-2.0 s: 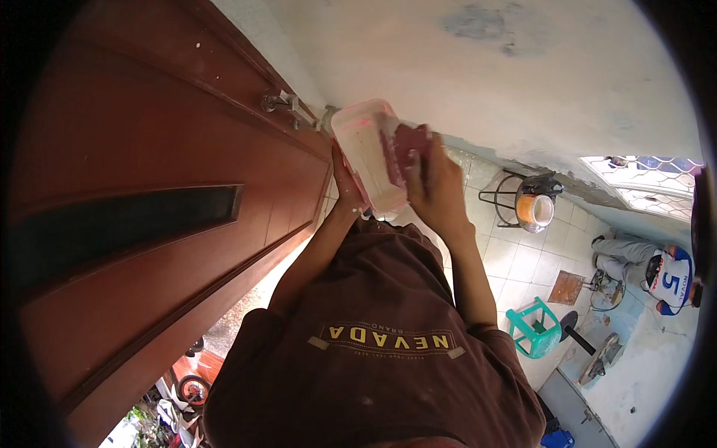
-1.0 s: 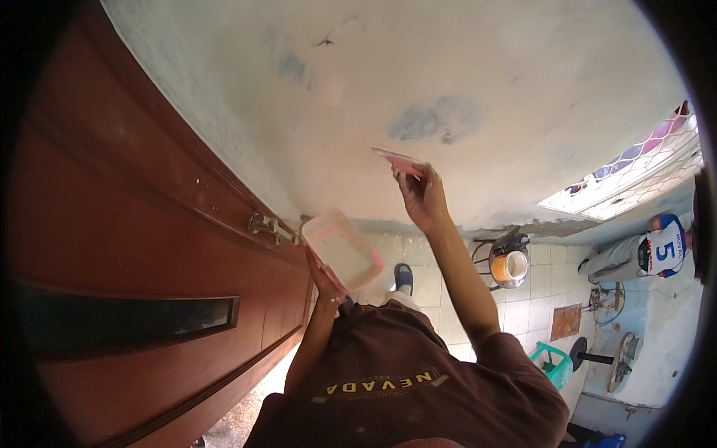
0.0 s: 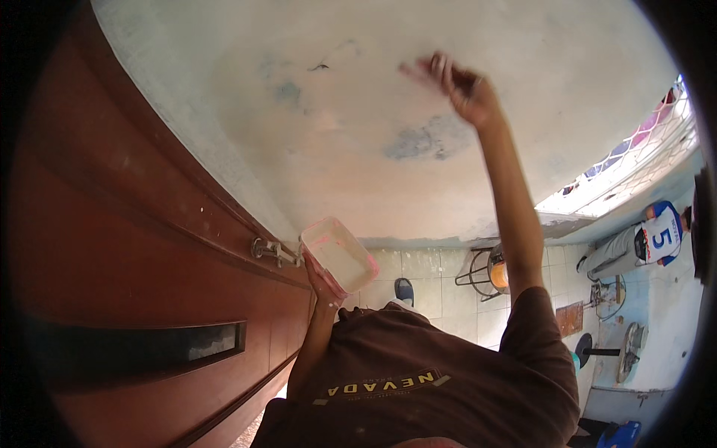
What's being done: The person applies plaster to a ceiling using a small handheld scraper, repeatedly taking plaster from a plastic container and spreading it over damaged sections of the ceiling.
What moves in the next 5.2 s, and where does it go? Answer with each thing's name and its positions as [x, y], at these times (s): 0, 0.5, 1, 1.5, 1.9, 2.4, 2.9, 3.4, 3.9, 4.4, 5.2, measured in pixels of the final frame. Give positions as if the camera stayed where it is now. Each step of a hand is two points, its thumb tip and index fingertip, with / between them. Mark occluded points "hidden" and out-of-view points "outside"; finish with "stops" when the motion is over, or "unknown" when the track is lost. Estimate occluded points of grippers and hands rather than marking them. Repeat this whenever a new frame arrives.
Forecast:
pink translucent plastic plaster container: [339, 256] [344, 259] [341, 261] [347, 258] [347, 260] [347, 259] [343, 259] [342, 264] [341, 269] [341, 271] [335, 270]
red handheld plaster scraper: [426, 74] [400, 141] [456, 44] outside [415, 153] [434, 37] [450, 1] [398, 144] [399, 95] [385, 62] [411, 57]
right hand: [453, 68]/[427, 60] [418, 134]/[403, 132] [473, 44]/[451, 33] outside [423, 145]/[411, 145] [456, 38]/[429, 30] [490, 6]/outside [405, 135]/[391, 134] [426, 87]/[393, 85] [420, 65]/[397, 54] [444, 76]/[424, 64]

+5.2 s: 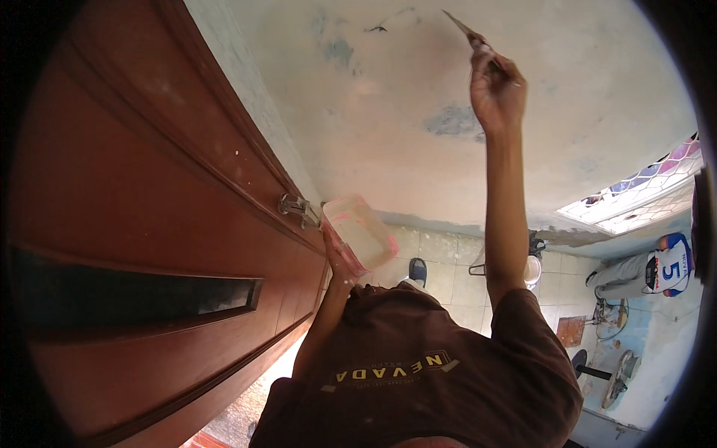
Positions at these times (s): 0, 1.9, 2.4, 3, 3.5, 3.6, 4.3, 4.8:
pink translucent plastic plaster container: [360, 234] [370, 228] [363, 226] [356, 220] [372, 212] [375, 215] [356, 217] [358, 212]
red handheld plaster scraper: [468, 34] [406, 147] [444, 79] [476, 93] [457, 45] [499, 13] [409, 56] [424, 111]
left hand: [324, 225]/[352, 210] [338, 220]/[364, 207] [329, 216]/[355, 202] [322, 209]/[351, 193] [340, 200]/[365, 190] [343, 201]/[369, 192] [320, 208]/[347, 195] [322, 203]/[349, 190]
right hand: [498, 58]/[480, 43] [424, 143]/[405, 147] [453, 83]/[443, 79] [482, 101]/[474, 92] [487, 57]/[469, 47] [523, 37]/[503, 21] [435, 68]/[420, 58] [435, 113]/[425, 107]

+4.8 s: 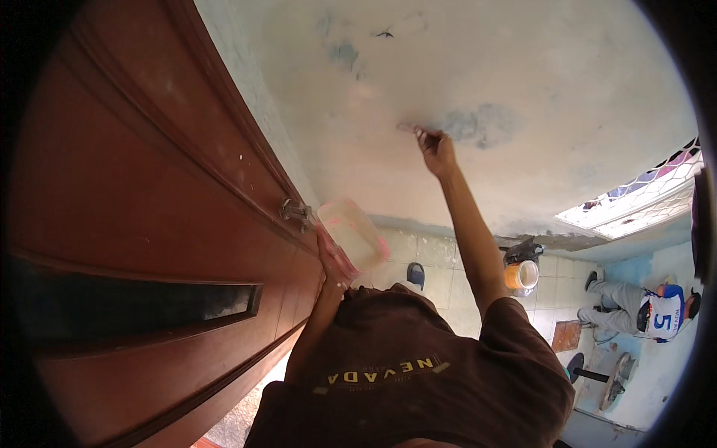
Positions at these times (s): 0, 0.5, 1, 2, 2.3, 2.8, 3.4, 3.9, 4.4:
pink translucent plastic plaster container: [353, 237] [349, 243] [345, 252] [358, 253] [350, 256] [352, 253] [344, 265] [335, 281] [349, 261]
red handheld plaster scraper: [416, 130] [378, 144] [410, 110] [373, 141] [441, 80] [363, 160] [352, 156] [409, 101] [347, 138]
left hand: [317, 230]/[343, 216] [316, 231]/[343, 218] [312, 238]/[337, 223] [321, 239]/[349, 225] [316, 241]/[345, 227] [319, 237]/[347, 226] [313, 248]/[336, 237] [301, 268]/[326, 256] [317, 249]/[343, 236]
right hand: [427, 132]/[417, 126] [389, 135]/[378, 133] [421, 118]/[406, 105] [379, 143]/[370, 140] [450, 93]/[431, 77] [372, 158]/[362, 155] [373, 150]/[357, 143] [423, 126]/[409, 103] [364, 141]/[351, 135]

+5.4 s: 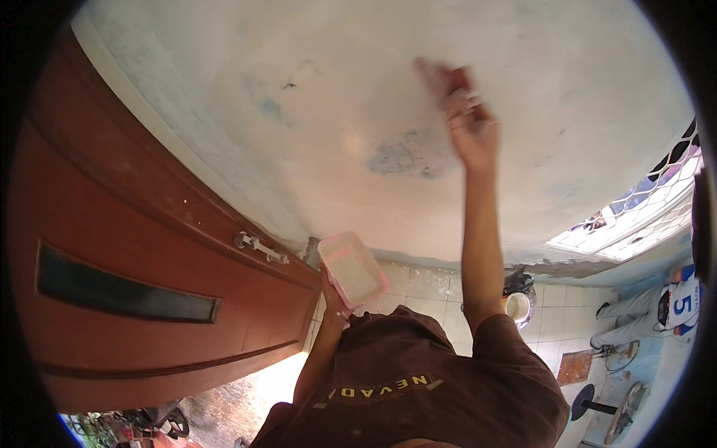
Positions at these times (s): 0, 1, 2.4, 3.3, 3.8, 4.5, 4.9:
pink translucent plastic plaster container: [353, 270] [377, 281] [370, 279] [351, 263] [328, 274] [326, 281] [322, 292]
red handheld plaster scraper: [443, 81] [574, 65] [417, 146] [399, 246] [338, 265] [360, 257] [345, 245]
left hand: [322, 263]/[348, 251] [346, 277]/[370, 261] [337, 276]/[360, 260] [314, 266]/[334, 244] [298, 281]/[318, 256] [298, 285]/[316, 261] [303, 287]/[316, 274]
right hand: [470, 98]/[453, 76] [579, 106]/[563, 64] [442, 155]/[427, 139] [414, 254]/[416, 245] [346, 265]/[336, 253] [374, 245]/[370, 239] [365, 241]/[357, 237]

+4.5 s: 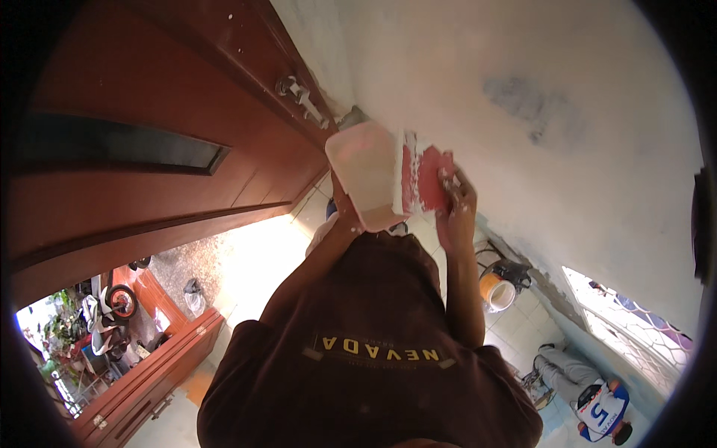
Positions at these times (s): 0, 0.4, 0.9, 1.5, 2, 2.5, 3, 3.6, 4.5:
pink translucent plastic plaster container: [367, 176] [355, 185] [338, 148] [329, 146] [337, 143] stops
red handheld plaster scraper: [423, 175] [411, 149] [397, 27] [381, 60] [383, 45] [427, 59] [431, 56] [435, 69] [387, 59]
left hand: [332, 167]/[367, 147] [337, 170]/[358, 160] [311, 118]/[349, 117] [309, 115]/[348, 122] [317, 112]/[354, 118] [318, 113]/[355, 120] [318, 115]/[356, 125] [323, 116]/[358, 124] [324, 113]/[358, 121]
right hand: [449, 174]/[445, 161] [437, 158]/[430, 148] [411, 42]/[404, 31] [392, 63]/[387, 59] [394, 54]/[391, 51] [434, 73]/[430, 63] [430, 78]/[430, 60] [438, 85]/[434, 72] [397, 63]/[393, 54]

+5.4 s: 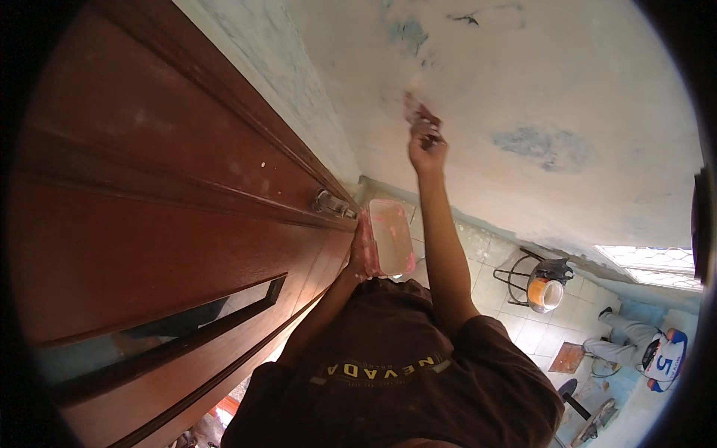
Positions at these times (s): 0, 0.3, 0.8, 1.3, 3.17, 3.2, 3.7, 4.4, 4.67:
pink translucent plastic plaster container: [390, 239] [390, 239] [390, 236] [386, 236] [401, 229] [400, 229] [394, 215] [396, 209] [396, 206]
red handheld plaster scraper: [419, 113] [431, 152] [452, 123] [416, 122] [523, 167] [512, 181] [403, 214] [443, 192] [463, 151]
left hand: [362, 214]/[395, 212] [366, 215]/[397, 213] [365, 210]/[395, 209] [362, 213]/[389, 209] [377, 201]/[408, 202] [377, 201]/[408, 201] [366, 197]/[404, 195] [363, 192]/[399, 188] [362, 190]/[395, 186]
right hand: [433, 125]/[428, 115] [442, 162]/[435, 153] [468, 139]/[460, 128] [434, 132]/[429, 124] [527, 182]/[520, 173] [522, 183]/[515, 174] [409, 218]/[413, 211] [459, 195]/[449, 192] [475, 146]/[467, 142]

